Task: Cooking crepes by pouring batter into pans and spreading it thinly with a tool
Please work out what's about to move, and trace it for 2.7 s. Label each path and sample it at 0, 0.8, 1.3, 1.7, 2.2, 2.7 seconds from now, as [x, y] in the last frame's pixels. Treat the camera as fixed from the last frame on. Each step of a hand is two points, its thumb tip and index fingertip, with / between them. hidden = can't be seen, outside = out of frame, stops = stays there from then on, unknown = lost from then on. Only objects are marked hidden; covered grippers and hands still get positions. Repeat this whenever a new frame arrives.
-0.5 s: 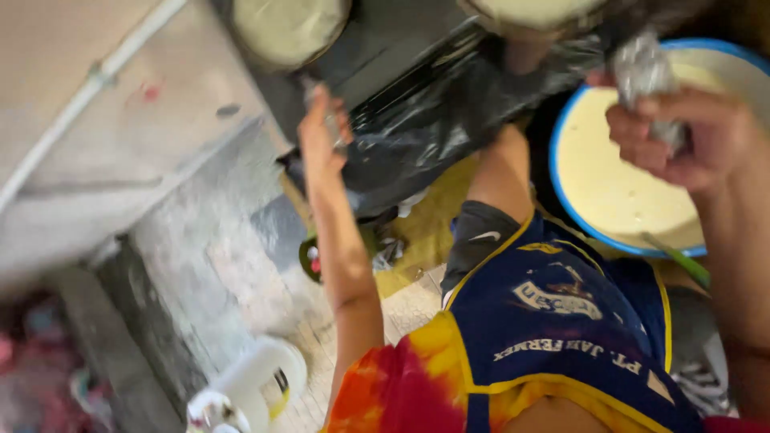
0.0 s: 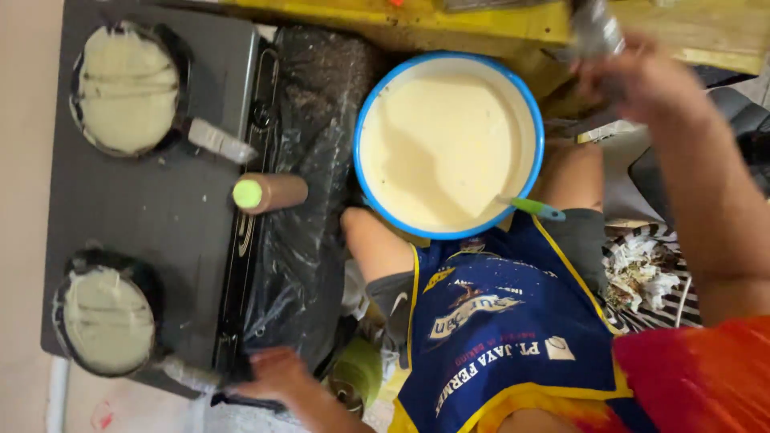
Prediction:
dark frying pan with foil-wrapped handle: [592, 18] outside outside outside outside hidden
left hand: [227, 388]/[255, 376] [330, 261]/[346, 265] [360, 228]/[367, 235] [415, 141]/[420, 149] outside unknown
right hand: [590, 71]/[583, 58] [693, 53]/[732, 2] [709, 9]/outside unknown

